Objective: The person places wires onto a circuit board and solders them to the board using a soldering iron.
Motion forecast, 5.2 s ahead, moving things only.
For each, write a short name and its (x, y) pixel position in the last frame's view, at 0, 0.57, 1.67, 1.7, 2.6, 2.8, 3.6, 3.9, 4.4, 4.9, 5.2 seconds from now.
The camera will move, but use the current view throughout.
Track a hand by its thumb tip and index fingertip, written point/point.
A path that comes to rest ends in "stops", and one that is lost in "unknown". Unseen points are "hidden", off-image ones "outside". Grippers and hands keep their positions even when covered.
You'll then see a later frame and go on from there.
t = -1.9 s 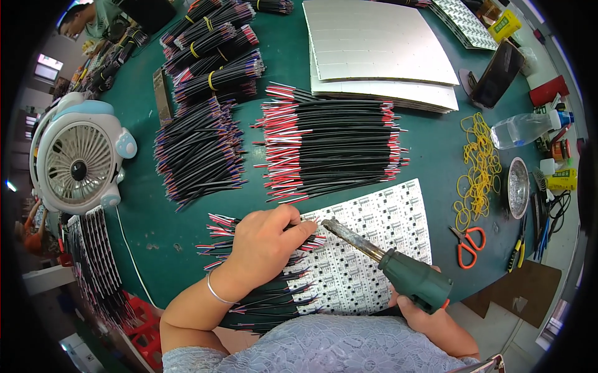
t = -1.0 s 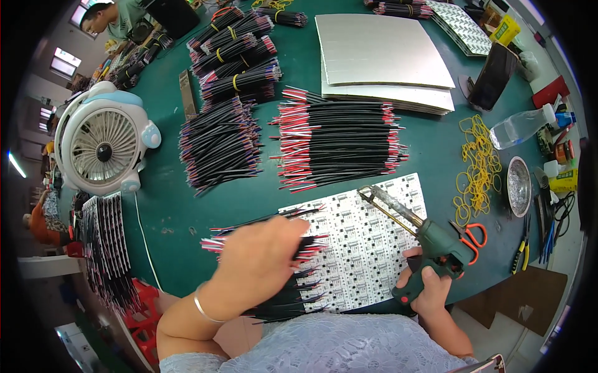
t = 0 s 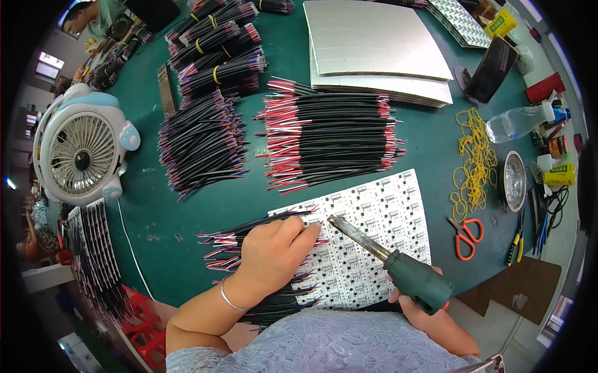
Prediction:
green soldering gun: (399, 267) (390, 268) (399, 265) (405, 265) (443, 258) (414, 266) (402, 272) (411, 273) (399, 275) (418, 269) (436, 249)
right hand: (393, 295)/(394, 275) (392, 293)/(390, 275) (395, 295)/(396, 275) (399, 296)/(399, 278) (439, 296)/(434, 259) (406, 298)/(407, 270) (394, 300)/(395, 278) (404, 303)/(399, 279) (398, 299)/(395, 286) (409, 297)/(403, 279) (439, 280)/(418, 253)

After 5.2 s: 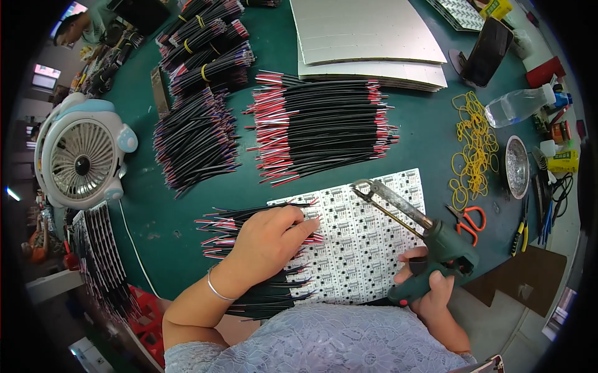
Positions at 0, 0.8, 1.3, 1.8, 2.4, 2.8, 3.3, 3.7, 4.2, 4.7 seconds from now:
green soldering gun: (435, 239) (423, 218) (433, 265) (418, 274) (404, 270) (400, 273) (405, 275) (400, 275) (405, 277) (400, 274)
handful of black wires with red and white ends: (261, 242) (266, 258) (263, 255) (266, 255) (266, 254) stops
left hand: (297, 241)/(313, 227) (307, 256)/(312, 242) (307, 249)/(315, 236) (312, 252)/(319, 240) (311, 249)/(319, 237) stops
right hand: (438, 271)/(418, 243) (423, 252)/(405, 221) (426, 301)/(413, 267) (407, 299)/(404, 286) (395, 302)/(402, 275) (397, 295)/(397, 280) (405, 300)/(398, 282) (402, 296)/(398, 285) (399, 300)/(398, 286) (395, 300)/(397, 284)

